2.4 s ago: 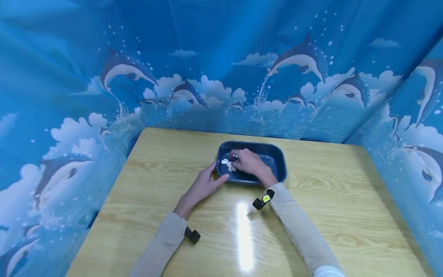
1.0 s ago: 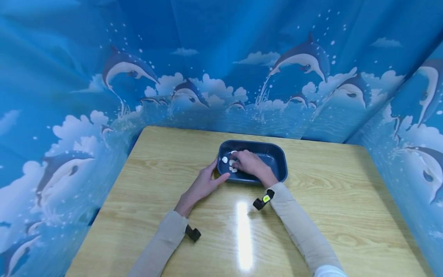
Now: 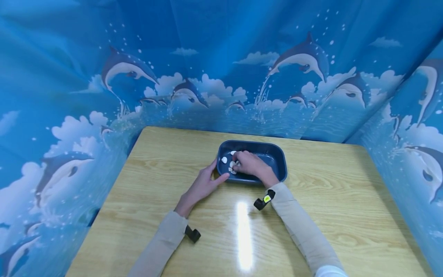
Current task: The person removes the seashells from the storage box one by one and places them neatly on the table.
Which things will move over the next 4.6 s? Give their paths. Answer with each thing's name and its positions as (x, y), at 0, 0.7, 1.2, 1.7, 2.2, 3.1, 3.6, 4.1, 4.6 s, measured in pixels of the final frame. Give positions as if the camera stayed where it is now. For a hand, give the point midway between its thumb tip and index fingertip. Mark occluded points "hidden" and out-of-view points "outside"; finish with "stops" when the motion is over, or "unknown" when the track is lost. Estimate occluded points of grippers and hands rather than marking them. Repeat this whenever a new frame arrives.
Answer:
white seashell: (232, 164) (231, 164) (233, 163) (238, 166) (241, 175) (231, 205) (232, 200) stops
right hand: (231, 165) (231, 167) (232, 164) (238, 167) (241, 177) (232, 207) (232, 201) stops

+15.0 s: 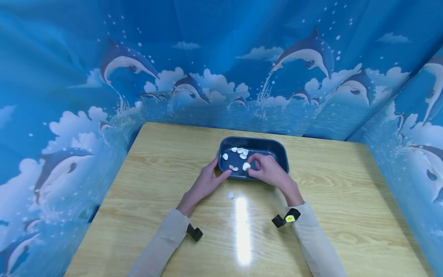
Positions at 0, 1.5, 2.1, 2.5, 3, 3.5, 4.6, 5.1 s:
white seashell: (246, 166) (248, 187) (241, 197) stops
right hand: (247, 167) (249, 189) (242, 198) (240, 197) (239, 196) (240, 196) (248, 159) (244, 156)

